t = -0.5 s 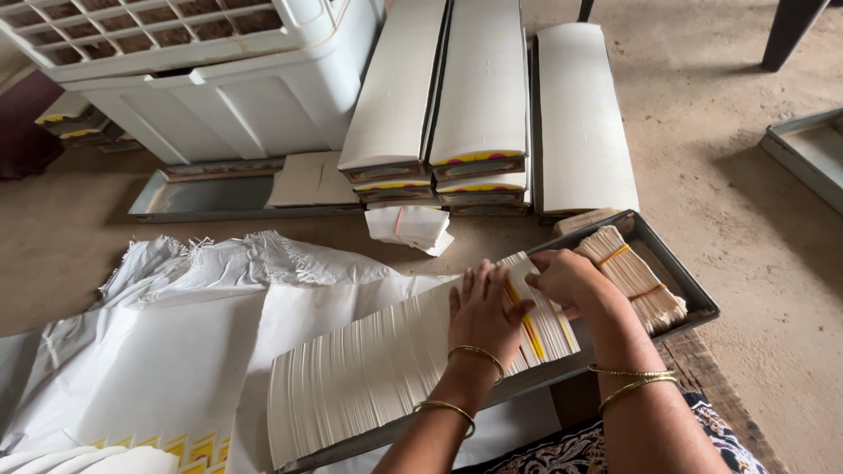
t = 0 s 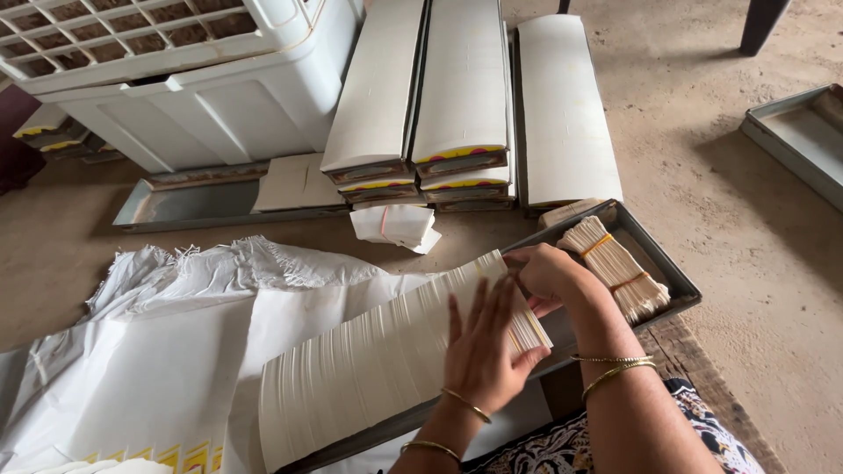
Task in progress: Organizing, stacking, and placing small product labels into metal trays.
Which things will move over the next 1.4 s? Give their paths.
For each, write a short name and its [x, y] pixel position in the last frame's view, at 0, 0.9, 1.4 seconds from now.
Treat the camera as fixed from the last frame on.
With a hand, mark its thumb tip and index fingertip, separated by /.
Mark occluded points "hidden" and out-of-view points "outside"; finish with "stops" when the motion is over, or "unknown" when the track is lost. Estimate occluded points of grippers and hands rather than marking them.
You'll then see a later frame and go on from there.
left hand: [556, 360]/[506, 280] [564, 370]/[529, 299] [561, 336]/[523, 275]

